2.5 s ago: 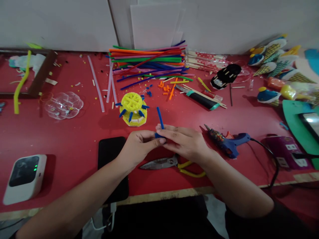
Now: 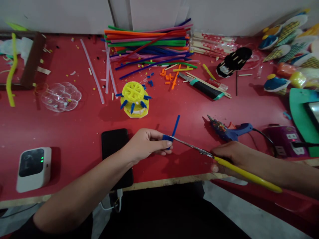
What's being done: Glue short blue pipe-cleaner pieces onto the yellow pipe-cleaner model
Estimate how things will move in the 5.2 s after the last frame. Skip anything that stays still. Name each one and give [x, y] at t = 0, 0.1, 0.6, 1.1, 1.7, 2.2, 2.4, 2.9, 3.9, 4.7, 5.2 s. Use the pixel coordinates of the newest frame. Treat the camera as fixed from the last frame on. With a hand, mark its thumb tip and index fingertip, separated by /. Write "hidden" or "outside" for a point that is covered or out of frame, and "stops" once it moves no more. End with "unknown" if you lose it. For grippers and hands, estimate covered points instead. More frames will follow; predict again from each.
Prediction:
scissors with yellow and red handles: [208, 154] [207, 154] [185, 152] [171, 153] stops
bunch of short blue pipe-cleaner pieces: [167, 138] [167, 138] [164, 131] [163, 128] [159, 123] [161, 126] [161, 126] [161, 128] [158, 129] [162, 129] [156, 123]
blue pipe-cleaner length: [176, 126] [175, 127] [168, 106] [164, 110] [171, 116] [171, 118] [170, 118] [168, 117] [164, 121] [164, 119] [159, 115]
left hand: [173, 145]/[173, 148] [173, 145]/[173, 148] [174, 137]/[171, 133] [174, 133]/[168, 130] [168, 127]/[163, 127] [172, 131]/[165, 131] [172, 132]/[167, 129] [171, 134]/[167, 131] [173, 135]/[169, 132] [173, 135]/[167, 135] [167, 125]/[164, 124]
right hand: [207, 169]/[223, 172] [205, 169]/[223, 172] [189, 158]/[194, 151] [176, 116]/[164, 112] [173, 122]/[162, 121] [168, 137]/[159, 123] [168, 136]/[160, 126] [168, 135]/[160, 128] [166, 138]/[157, 130] [167, 136]/[157, 127] [184, 150]/[178, 143]

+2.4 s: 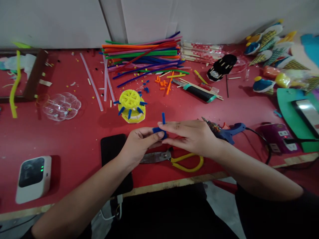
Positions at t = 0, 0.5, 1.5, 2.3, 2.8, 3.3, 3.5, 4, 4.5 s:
scissors with yellow and red handles: [168, 156] [168, 156] [168, 156] [168, 156] [168, 156] [209, 143] [208, 142] [205, 149] [207, 150]
bunch of short blue pipe-cleaner pieces: [158, 130] [158, 132] [155, 133] [159, 132] [153, 127] [153, 126] [161, 134] [163, 137] [164, 139]
blue pipe-cleaner length: [164, 121] [162, 121] [159, 125] [160, 123] [155, 120] [156, 119] [165, 127] [169, 129] [170, 131]
left hand: [168, 135]/[164, 133] [168, 137]/[164, 134] [169, 138]/[166, 135] [169, 138]/[164, 138] [163, 129]/[161, 128] [162, 129]/[162, 127] [170, 137]/[169, 135] [171, 143]/[171, 142] [173, 145]/[172, 146]
right hand: [165, 139]/[157, 130] [165, 138]/[157, 131] [164, 141]/[154, 133] [164, 140]/[154, 131] [182, 152]/[175, 146] [210, 151]/[216, 150] [213, 149]/[218, 147] [205, 161]/[223, 161] [207, 160]/[223, 162]

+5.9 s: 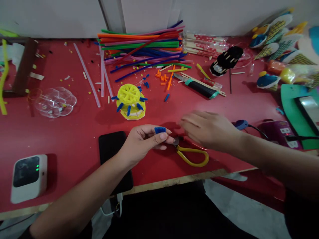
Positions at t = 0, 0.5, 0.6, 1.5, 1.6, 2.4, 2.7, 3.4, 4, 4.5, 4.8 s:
bunch of short blue pipe-cleaner pieces: [160, 130] [160, 131] [157, 128] [157, 129] [157, 129] [154, 127] [157, 129] [157, 130] [154, 126] [150, 122] [150, 120]
blue pipe-cleaner length: [167, 97] [165, 104] [165, 109] [161, 134] [160, 135] [164, 133] [164, 135] [165, 131] [165, 129] [175, 109] [175, 102]
left hand: [172, 135]/[171, 133] [171, 134]/[171, 133] [168, 130]/[167, 130] [168, 131]/[167, 133] [168, 131]/[167, 132] [167, 129]/[166, 129] [169, 132]/[167, 134] [171, 134]/[168, 134] [165, 128]/[164, 127] [159, 123]/[158, 120] [160, 123]/[158, 119]
right hand: [185, 126]/[182, 127] [171, 107]/[169, 111] [171, 112]/[168, 115] [166, 136]/[157, 127] [164, 139]/[157, 126] [163, 146]/[154, 125] [162, 143]/[156, 128] [162, 138]/[160, 130] [162, 136]/[160, 123] [176, 111]/[170, 106] [202, 114]/[194, 105]

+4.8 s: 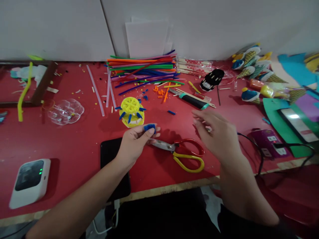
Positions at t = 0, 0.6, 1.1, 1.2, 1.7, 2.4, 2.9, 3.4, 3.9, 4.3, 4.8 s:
yellow pipe-cleaner model: [132, 112] [132, 112] [132, 112] [132, 112] [132, 112] [132, 112] [128, 110] [135, 118] [138, 118] [137, 117] [135, 116]
blue hot glue gun: [216, 139] [216, 139] [216, 130] [219, 127] [196, 160] [292, 94] [210, 140] [181, 143] [183, 143] [182, 141] [181, 141]
bunch of short blue pipe-cleaner pieces: [149, 127] [154, 140] [151, 143] [152, 143] [149, 138] [139, 139] stops
left hand: [157, 129]/[156, 127] [155, 143]/[161, 138] [155, 151]/[154, 138] [156, 149]/[156, 139] [145, 140]/[150, 135] [138, 129]/[115, 103] [141, 125]/[125, 110] [144, 137]/[122, 114] [145, 135]/[125, 115] [144, 136]/[123, 114] [144, 135]/[121, 114]
right hand: [194, 122]/[187, 115] [231, 138]/[219, 123] [227, 134]/[216, 124] [223, 136]/[218, 125] [210, 161]/[196, 152] [253, 113]/[261, 113] [188, 142]/[185, 135] [180, 146]/[174, 138] [180, 144]/[176, 139] stops

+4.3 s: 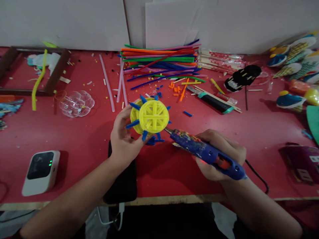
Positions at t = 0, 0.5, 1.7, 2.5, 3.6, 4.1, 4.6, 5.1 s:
yellow pipe-cleaner model: [151, 117] [149, 115] [141, 111] [154, 118] [154, 118] [162, 124] [164, 126] [165, 126]
blue hot glue gun: [204, 152] [202, 151] [191, 134] stops
short blue pipe-cleaner piece: [161, 141] [161, 141] [165, 138] [169, 130] [169, 133] [175, 143] [176, 146] [176, 146]
left hand: [156, 138]/[135, 112] [156, 137]/[133, 111] [152, 130]/[130, 111] [161, 146]/[142, 115] [162, 149]/[143, 115] [165, 154]/[151, 120] [167, 156]/[153, 123] [168, 155]/[153, 124]
right hand: [197, 155]/[195, 147] [197, 154]/[197, 147] [168, 141]/[166, 143] [176, 139]/[170, 138] [179, 143]/[172, 129] [176, 149]/[171, 137] [176, 150]/[173, 139] [176, 149]/[173, 140]

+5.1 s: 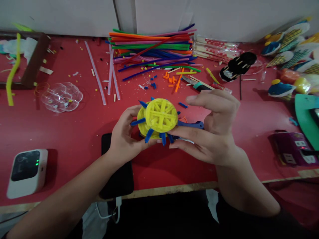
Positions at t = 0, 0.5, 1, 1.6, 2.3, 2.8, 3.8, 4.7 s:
yellow pipe-cleaner model: [159, 118] [158, 118] [154, 114] [115, 98] [129, 104] [125, 102] [135, 104] [138, 106]
blue hot glue gun: [185, 124] [185, 124] [185, 124] [185, 124] [185, 124] [185, 124] [220, 136] [201, 135]
short blue pipe-cleaner piece: hidden hidden hidden hidden [153, 147] [156, 138] [158, 154] [158, 154]
left hand: [162, 148]/[146, 116] [162, 148]/[146, 116] [157, 139]/[140, 109] [143, 113]/[119, 94] [150, 126]/[126, 102] [151, 125]/[125, 100] [147, 131]/[121, 96] [149, 142]/[120, 97]
right hand: [171, 142]/[167, 132] [171, 141]/[168, 131] [172, 140]/[169, 130] [144, 138]/[145, 138] [161, 142]/[153, 145] [164, 137]/[159, 141] [201, 141]/[197, 132] [194, 140]/[195, 137]

